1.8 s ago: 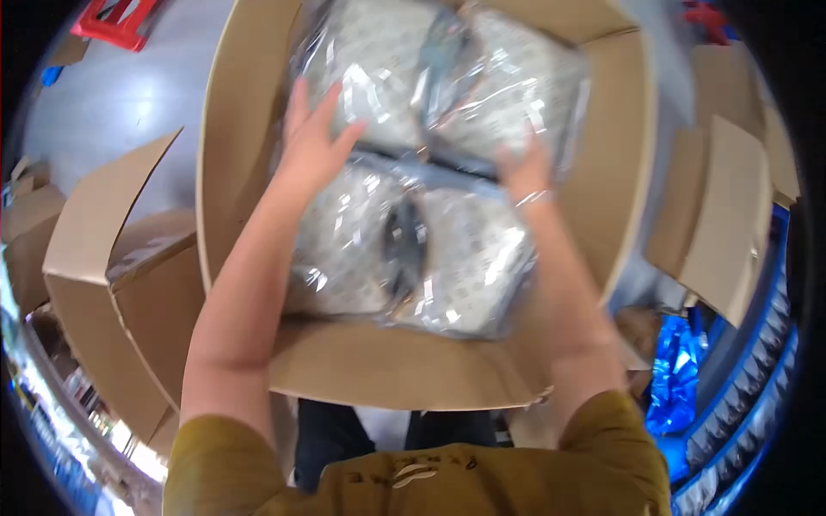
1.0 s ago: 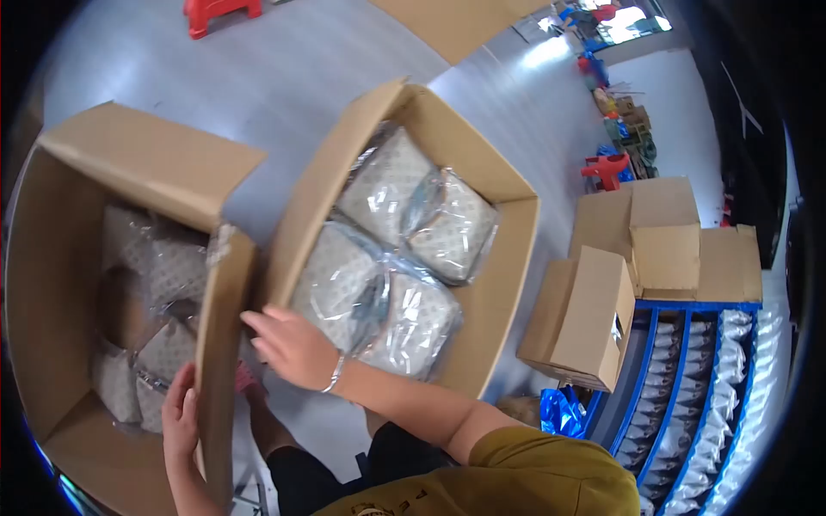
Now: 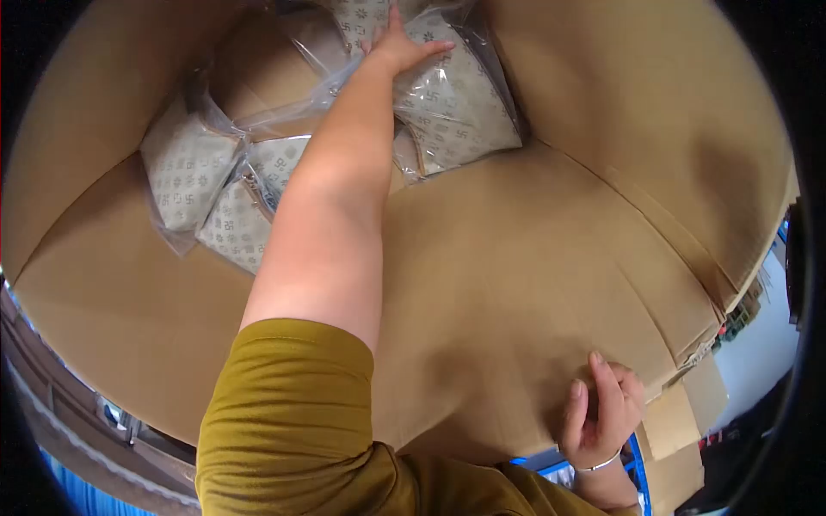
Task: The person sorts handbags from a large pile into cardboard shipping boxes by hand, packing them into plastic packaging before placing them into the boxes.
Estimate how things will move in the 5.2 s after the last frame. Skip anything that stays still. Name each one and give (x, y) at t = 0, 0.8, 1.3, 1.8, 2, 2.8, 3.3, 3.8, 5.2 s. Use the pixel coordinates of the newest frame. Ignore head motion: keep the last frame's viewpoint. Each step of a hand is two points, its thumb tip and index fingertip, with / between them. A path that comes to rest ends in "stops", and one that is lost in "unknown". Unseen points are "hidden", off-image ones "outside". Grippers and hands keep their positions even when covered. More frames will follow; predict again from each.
patterned handbag in plastic bag: (454, 103) (454, 225) (477, 238) (413, 53) (588, 145) (590, 162) hidden (662, 482) (645, 432)
patterned handbag in plastic bag: (361, 23) (361, 23) (361, 23) (361, 23) (361, 23) (347, 28) (132, 427) hidden (593, 318)
large open cardboard box: (400, 219) (255, 198) (361, 253) stops
left hand: (450, 35)/(408, 5) (357, 378)/(402, 383) (494, 475)/(550, 453) outside (262, 93)/(231, 81) (295, 62)/(284, 61) (83, 437)/(67, 421) unknown
right hand: (582, 382)/(597, 352) (513, 389)/(572, 282) (560, 341)/(622, 262) (696, 342)/(706, 307) (709, 333)/(704, 300) (685, 344)/(687, 297) unknown

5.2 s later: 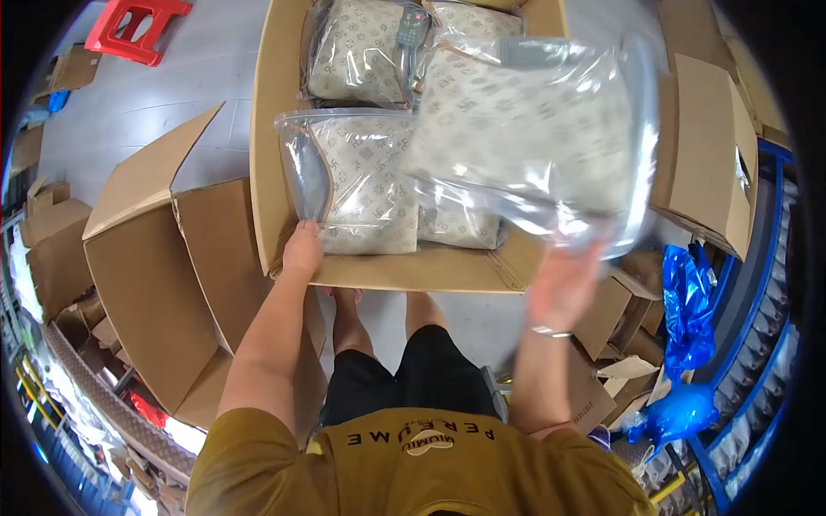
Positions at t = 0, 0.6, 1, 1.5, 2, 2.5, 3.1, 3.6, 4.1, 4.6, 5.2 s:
patterned handbag in plastic bag: (523, 135) (461, 200) (446, 189) (450, 187) stops
patterned handbag in plastic bag: (361, 181) (355, 180) (356, 181) (336, 180) hidden hidden hidden hidden hidden (367, 181) (367, 181)
patterned handbag in plastic bag: (244, 338) (244, 338) (244, 338) (244, 338) (244, 338) (270, 335) (178, 302) (188, 283) (193, 291) (151, 330) (403, 118)
patterned handbag in plastic bag: (233, 333) (233, 333) (233, 333) (233, 333) (233, 333) (233, 333) (233, 333) (233, 333) (227, 339) (208, 377) (90, 265)
large open cardboard box: (187, 284) (187, 284) (187, 284) (187, 284) (180, 346) (236, 329) (179, 258) stops
left hand: (314, 238)/(314, 232) (331, 240)/(323, 232) (302, 239)/(302, 238) (308, 247)/(306, 233) (219, 355)/(205, 348) (264, 318)/(265, 313) (187, 323)/(183, 318) (216, 318)/(196, 318) (232, 326)/(227, 319) (176, 391)/(176, 385) (74, 450)/(64, 417)
right hand: (604, 241)/(602, 214) (452, 179)/(487, 158) (468, 177)/(492, 146) (414, 225)/(418, 180) (173, 313)/(161, 307) (205, 296)/(193, 284) (201, 324)/(177, 305) (188, 295)/(190, 291) (190, 293)/(190, 288) (166, 342)/(162, 340) (580, 288)/(560, 244)

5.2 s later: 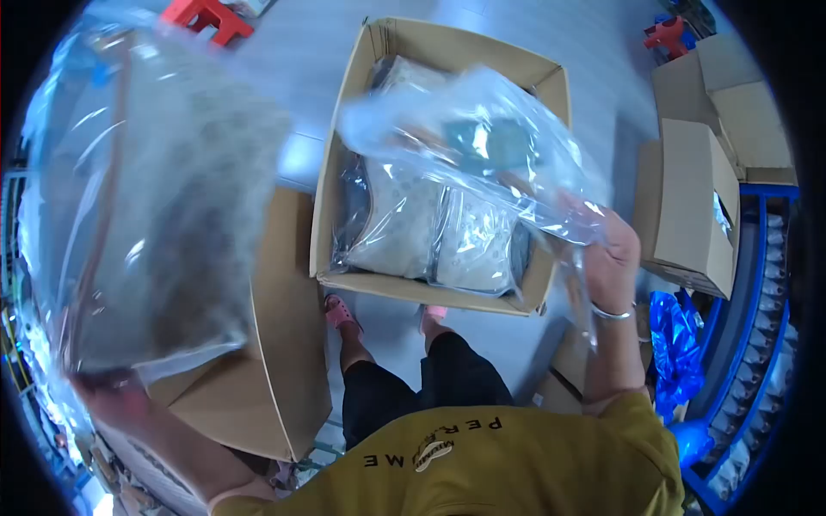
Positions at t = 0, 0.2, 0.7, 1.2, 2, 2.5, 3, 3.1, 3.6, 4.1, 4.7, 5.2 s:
patterned handbag in plastic bag: (484, 148) (600, 211) (566, 149) (545, 120) (491, 130) (496, 129) (501, 112) stops
patterned handbag in plastic bag: (161, 206) (299, 214) (386, 117) (424, 103) (406, 118) (415, 127) (411, 96) stops
patterned handbag in plastic bag: (271, 315) (271, 315) (271, 315) (271, 315) (271, 315) (271, 315) (271, 315) (271, 315) (271, 315) (272, 304) (273, 328) (160, 369)
large open cardboard box: (252, 335) (252, 335) (252, 335) (252, 335) (252, 335) (252, 335) (252, 335) (252, 335) (175, 331) (210, 322) (194, 294) (202, 317)
left hand: (68, 367)/(71, 331) (126, 274)/(143, 240) (297, 96)/(317, 85) (371, 123)/(375, 118) (357, 130)/(359, 131) (417, 134)/(416, 112) (360, 150)/(353, 125) (303, 189)/(286, 165) (267, 347)/(259, 333) (257, 314)/(248, 295) (262, 345)/(262, 346) (160, 423)/(158, 434)
right hand: (575, 224)/(563, 203) (646, 235)/(643, 212) (619, 166)/(616, 150) (581, 120)/(582, 108) (471, 143)/(503, 126) (466, 119)/(485, 92) (459, 155)/(471, 129) (428, 190)/(434, 162) (219, 270)/(203, 256) (231, 264)/(231, 257) (229, 254)/(224, 251) (304, 361)/(304, 317)

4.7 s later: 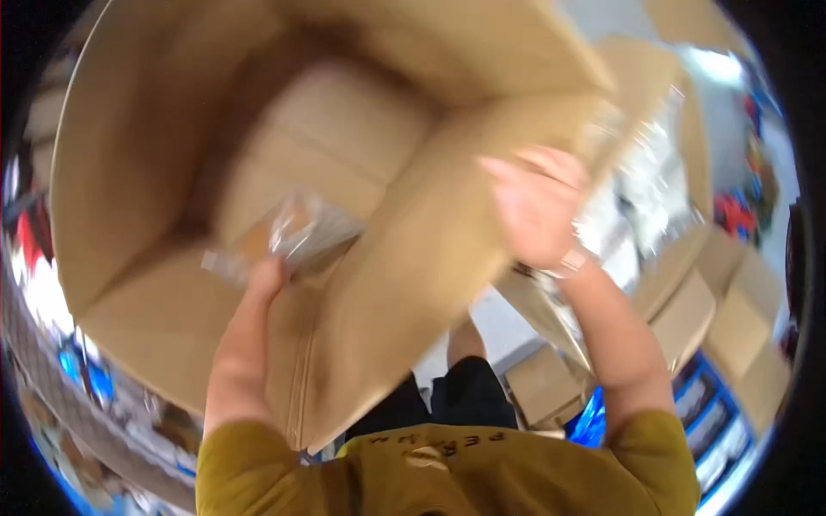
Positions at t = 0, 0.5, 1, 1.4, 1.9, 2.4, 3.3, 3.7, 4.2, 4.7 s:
patterned handbag in plastic bag: (294, 235) outside (630, 405) (619, 362) (628, 280) stops
large open cardboard box: (323, 206) (292, 260) (292, 260) (292, 260) (292, 260) (292, 260) (253, 291) (252, 229) (231, 197) (240, 146)
left hand: (286, 267)/(281, 266) outside outside (691, 474)/(686, 473) (536, 494)/(535, 474) unknown
right hand: (506, 190)/(490, 169) (560, 440)/(577, 384) (641, 455)/(646, 426) (647, 436)/(652, 415) (579, 443)/(582, 429) (625, 441)/(630, 425) (572, 430)/(574, 419) (608, 424)/(611, 413) (595, 451)/(600, 436) (587, 446)/(588, 435)

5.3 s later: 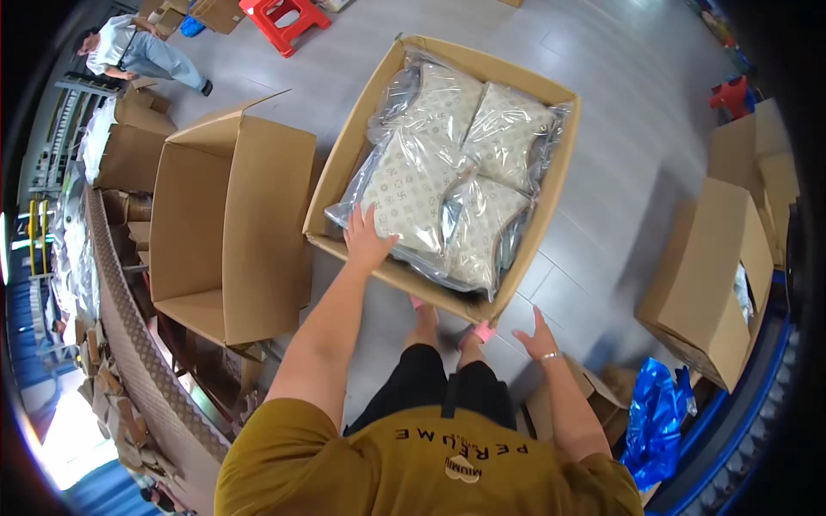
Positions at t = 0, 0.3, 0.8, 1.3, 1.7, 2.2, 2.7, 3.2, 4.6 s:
patterned handbag in plastic bag: (407, 191) (408, 193) (403, 208) (398, 200) (398, 192) (386, 179) (399, 208) (382, 204) (397, 240)
cardboard shipping box with folded flaps: (445, 174) (444, 182) (446, 184) (454, 181) (454, 181) (454, 181) (454, 181) (424, 179) (417, 246)
left hand: (396, 239)/(368, 206) (386, 180)/(360, 160) (373, 205)/(366, 185) (449, 191)/(450, 161) (452, 162)/(448, 132) (448, 146)/(458, 128) (405, 194)/(393, 174) (398, 225)/(382, 198) (462, 471)/(460, 466)
right hand: (515, 334)/(533, 308) (511, 267)/(528, 264) (512, 273)/(528, 269) (474, 206)/(486, 177) (502, 179)/(507, 145) (505, 158)/(502, 127) (440, 192)/(442, 180) (493, 203)/(492, 181) (452, 338)/(449, 327)

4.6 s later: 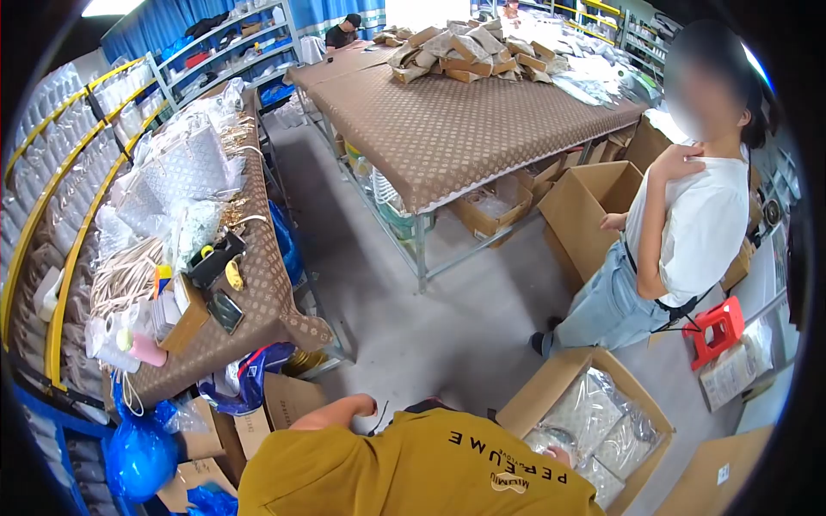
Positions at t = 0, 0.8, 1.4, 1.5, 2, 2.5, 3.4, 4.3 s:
patterned handbag in plastic bag: (629, 442) (629, 442) (629, 442) (629, 442) (629, 442) (629, 442) (629, 442) (598, 480)
patterned handbag in plastic bag: (558, 445) (558, 445) (558, 445) (558, 445) (558, 445) (558, 445) (558, 445) (624, 402)
cardboard shipping box with folded flaps: (587, 432) (587, 432) (587, 432) (587, 432) (587, 432) (577, 435) (567, 443) (571, 431)
left hand: (373, 415)/(375, 413) (381, 403)/(382, 403) (405, 390)/(405, 383) (421, 384)/(422, 375) (495, 421)/(498, 402) (524, 418)/(526, 396) (537, 399)/(540, 387) (616, 404)/(624, 400)

